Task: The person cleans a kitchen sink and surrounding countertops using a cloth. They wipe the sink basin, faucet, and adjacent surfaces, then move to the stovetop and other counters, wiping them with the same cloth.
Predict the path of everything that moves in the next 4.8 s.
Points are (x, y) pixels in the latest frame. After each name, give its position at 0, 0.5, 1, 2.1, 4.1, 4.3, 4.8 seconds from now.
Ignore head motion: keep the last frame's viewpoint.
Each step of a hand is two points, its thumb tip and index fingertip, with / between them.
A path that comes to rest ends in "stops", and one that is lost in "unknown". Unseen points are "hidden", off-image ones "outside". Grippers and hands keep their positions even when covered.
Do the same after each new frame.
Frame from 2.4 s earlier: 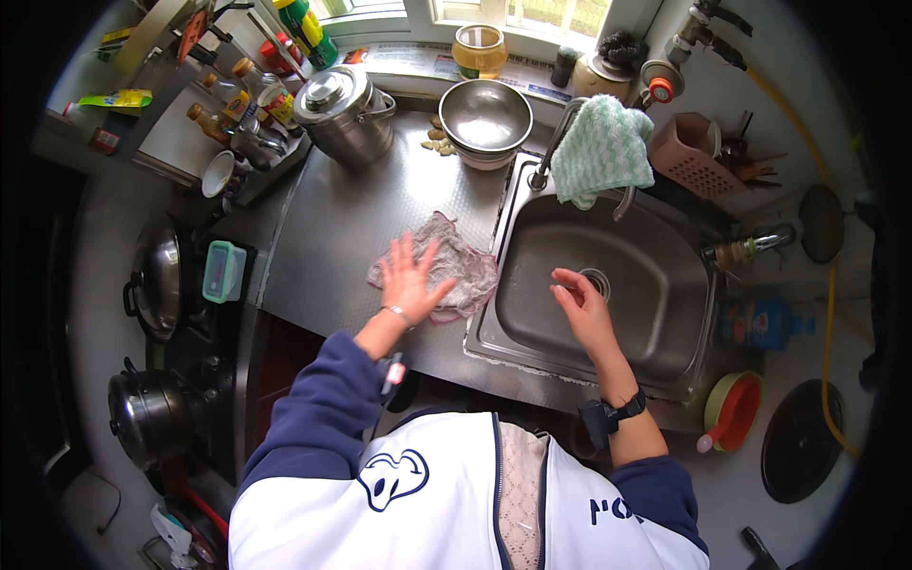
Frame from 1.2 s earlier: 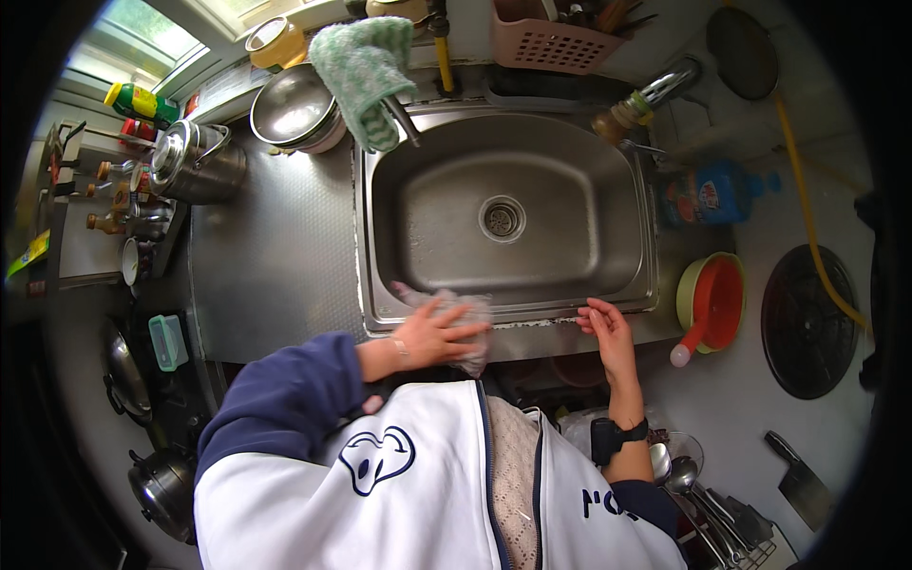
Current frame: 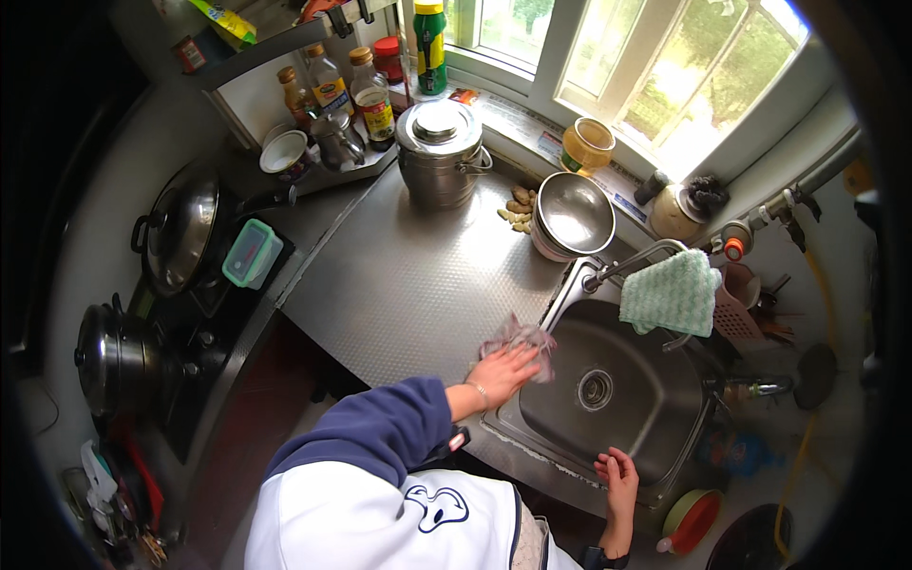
pinkish-grey cleaning cloth: (519, 346) (497, 304) (317, 228) (181, 428) (205, 359) (199, 327) (185, 306)
left hand: (518, 373)/(531, 359) (500, 344)/(513, 329) (339, 238)/(339, 225) (182, 426)/(177, 420) (202, 365)/(203, 356) (212, 326)/(197, 318) (205, 308)/(197, 296)
right hand: (613, 458)/(611, 450) (585, 479)/(585, 470) (552, 445)/(553, 436) (488, 507)/(489, 494) (376, 413)/(380, 402) (397, 409)/(401, 399) (433, 422)/(435, 414)

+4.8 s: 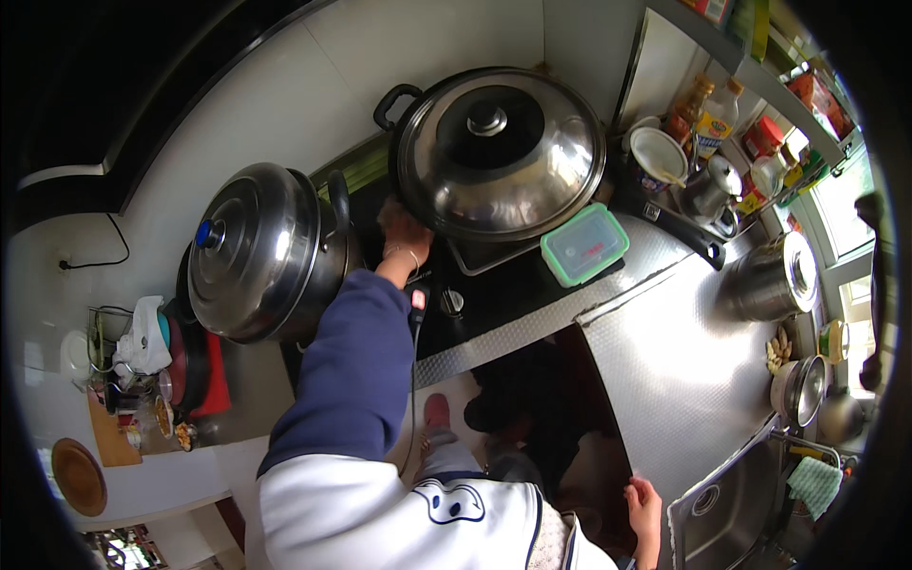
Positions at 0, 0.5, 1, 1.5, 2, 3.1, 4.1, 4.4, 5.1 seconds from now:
pinkish-grey cleaning cloth: (395, 218) (426, 282) (455, 266) (483, 327) (427, 297) (457, 328) (310, 370) (285, 306) (241, 340)
left hand: (424, 236)/(416, 215) (416, 308)/(418, 301) (459, 272)/(455, 260) (484, 345)/(481, 338) (430, 315)/(433, 296) (444, 356)/(450, 336) (340, 381)/(318, 366) (305, 313)/(295, 297) (256, 350)/(248, 337)
right hand: (630, 487)/(632, 479) (627, 459)/(629, 449) (624, 474)/(627, 464) (617, 469)/(619, 457) (611, 472)/(615, 459) (596, 466)/(600, 452) (603, 462)/(608, 448) (566, 455)/(573, 440) (425, 430)/(432, 414)

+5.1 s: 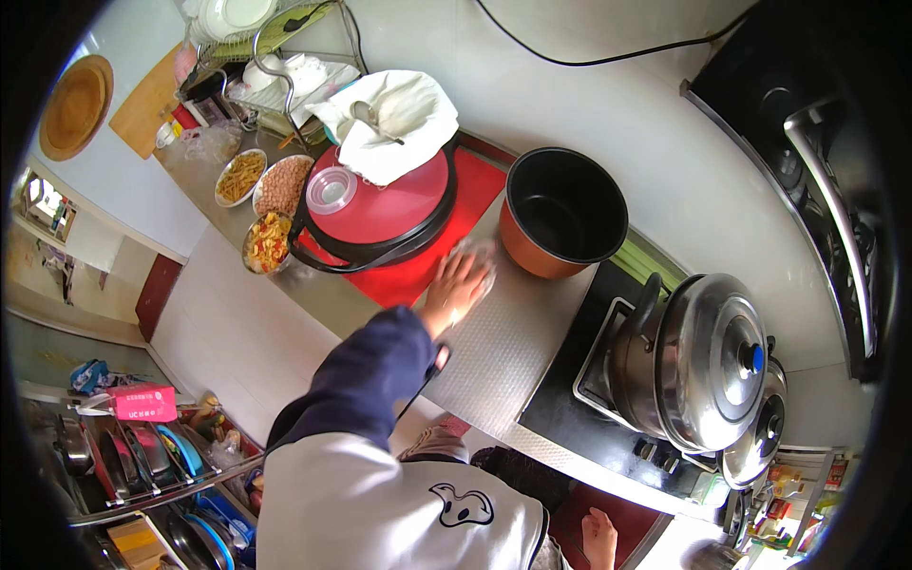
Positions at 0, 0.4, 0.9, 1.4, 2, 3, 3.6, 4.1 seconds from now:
pinkish-grey cleaning cloth: (473, 262) (427, 341) (358, 303) (224, 250) (229, 219) (216, 161) (247, 123) (237, 133)
left hand: (480, 293)/(485, 272) (422, 365)/(429, 343) (360, 328)/(365, 312) (228, 260)/(229, 251) (226, 236)/(229, 220) (213, 170)/(218, 159) (248, 123)/(251, 115) (234, 141)/(240, 133)
right hand: (587, 518)/(592, 509) (563, 514)/(568, 504) (522, 505)/(529, 493) (405, 450)/(419, 442) (312, 456)/(326, 454) (199, 283)/(212, 280) (185, 287)/(196, 282) (188, 294)/(198, 292)

